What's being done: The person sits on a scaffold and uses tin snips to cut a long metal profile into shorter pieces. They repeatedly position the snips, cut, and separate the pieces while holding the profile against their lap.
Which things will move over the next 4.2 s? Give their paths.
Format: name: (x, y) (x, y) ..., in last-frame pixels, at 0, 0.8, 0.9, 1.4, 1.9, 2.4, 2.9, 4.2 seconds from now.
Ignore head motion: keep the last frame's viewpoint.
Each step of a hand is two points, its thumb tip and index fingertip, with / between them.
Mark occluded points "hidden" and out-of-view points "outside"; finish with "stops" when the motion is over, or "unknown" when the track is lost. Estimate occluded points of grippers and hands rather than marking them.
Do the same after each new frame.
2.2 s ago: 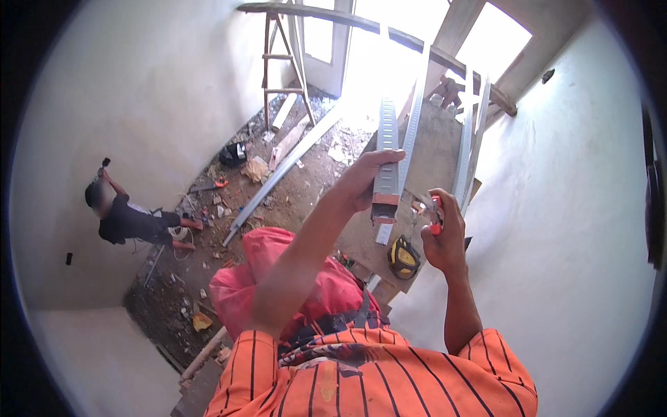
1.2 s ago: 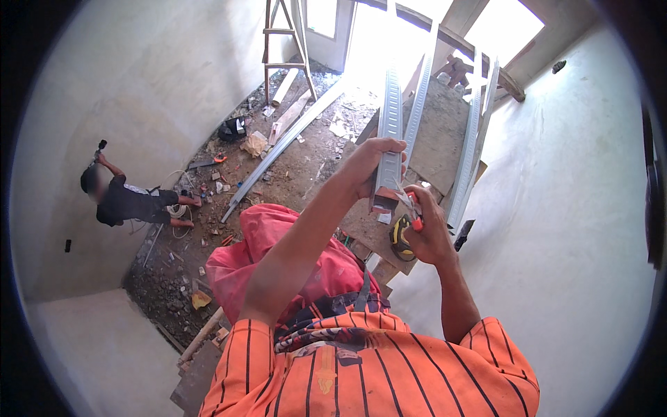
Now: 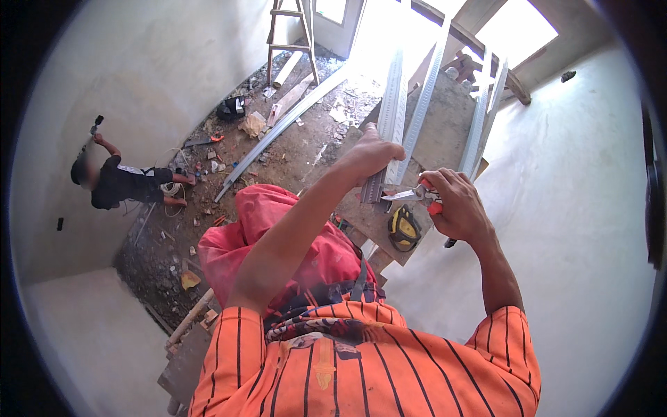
long silver metal profile: (394, 102) (393, 102) (392, 101) (395, 104) (408, 77) (456, 94) (477, 109) (457, 69)
red-handled tin snips: (421, 194) (417, 193) (416, 193) (429, 198) (432, 202) (481, 219) (495, 241) (471, 180)
left hand: (400, 154)/(380, 138) (399, 156)/(375, 136) (397, 157)/(374, 136) (400, 156)/(381, 139) (390, 85)/(424, 91) (462, 114)/(465, 124) (494, 146)/(486, 147) (445, 76)/(462, 88)
right hand: (434, 207)/(426, 178) (431, 208)/(421, 178) (431, 208)/(420, 178) (436, 203)/(428, 181) (422, 212)/(436, 175) (470, 229)/(496, 201) (485, 248)/(506, 235) (458, 174)/(487, 158)

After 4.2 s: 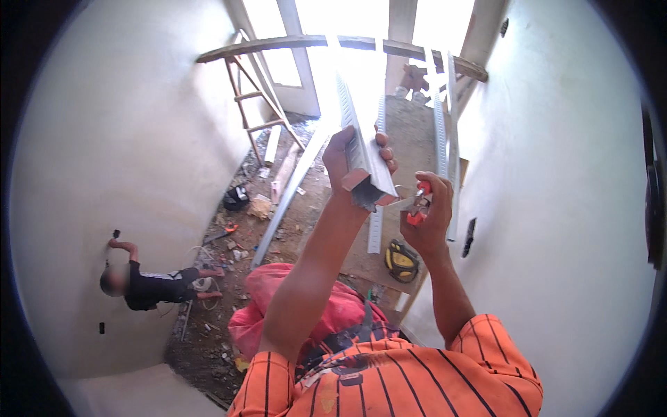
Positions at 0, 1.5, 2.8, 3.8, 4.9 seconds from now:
long silver metal profile: (354, 113) (334, 127) (328, 169) (329, 175) (320, 189)
red-handled tin snips: (418, 201) (394, 181) (368, 239) (357, 257) (365, 235)
left hand: (347, 126)/(368, 126) (333, 145)/(349, 146) (351, 254)/(343, 233) (349, 267)/(335, 246) (335, 260)/(328, 249)
right hand: (407, 201)/(420, 174) (383, 180)/(389, 162) (332, 240)/(364, 221) (335, 249)/(349, 245) (367, 216)/(357, 227)

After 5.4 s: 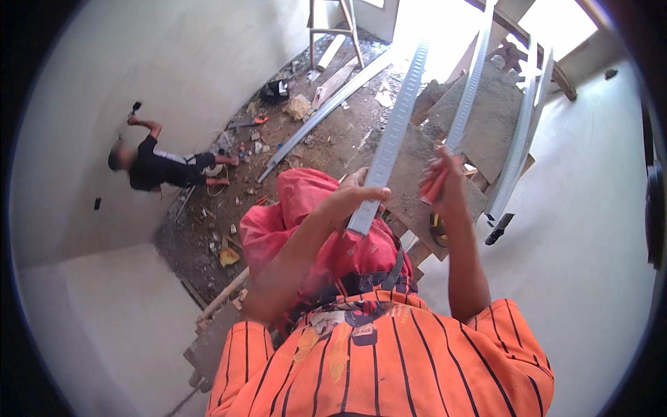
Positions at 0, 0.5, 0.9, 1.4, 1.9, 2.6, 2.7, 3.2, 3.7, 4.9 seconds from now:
long silver metal profile: (400, 115) (393, 117) (398, 117) (408, 124) (409, 125) (374, 124) (367, 126) (339, 138) (293, 217) (212, 217)
red-handled tin snips: (440, 179) (478, 155) (479, 161) (479, 161) (479, 161) (479, 161) (479, 161) (479, 161) (479, 161) hidden
left hand: (387, 191)/(384, 179) (382, 183)/(379, 179) (386, 181)/(383, 178) (407, 185)/(401, 176) (408, 183)/(404, 177) (344, 224)/(344, 210) (329, 241)/(327, 223) (271, 315)/(254, 293) (234, 357)/(221, 352) (259, 353)/(255, 368)
right hand: (443, 148)/(438, 163) (470, 153)/(490, 152) (473, 148)/(481, 144) (375, 248)/(390, 247) (382, 244)/(388, 239) (396, 147)/(400, 134) (390, 128)/(394, 116) (379, 98)/(365, 102) (342, 112)/(336, 114) (194, 51)/(196, 66)

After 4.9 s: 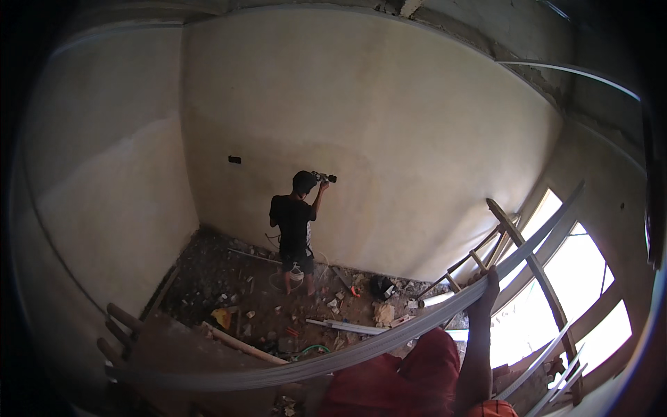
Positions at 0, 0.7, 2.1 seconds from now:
long silver metal profile: (417, 328) (433, 273) (353, 331)
left hand: (220, 398)/(194, 395) (223, 382)/(200, 379) outside
right hand: (498, 270)/(489, 273) (503, 210)/(498, 213) (483, 200)/(482, 191)

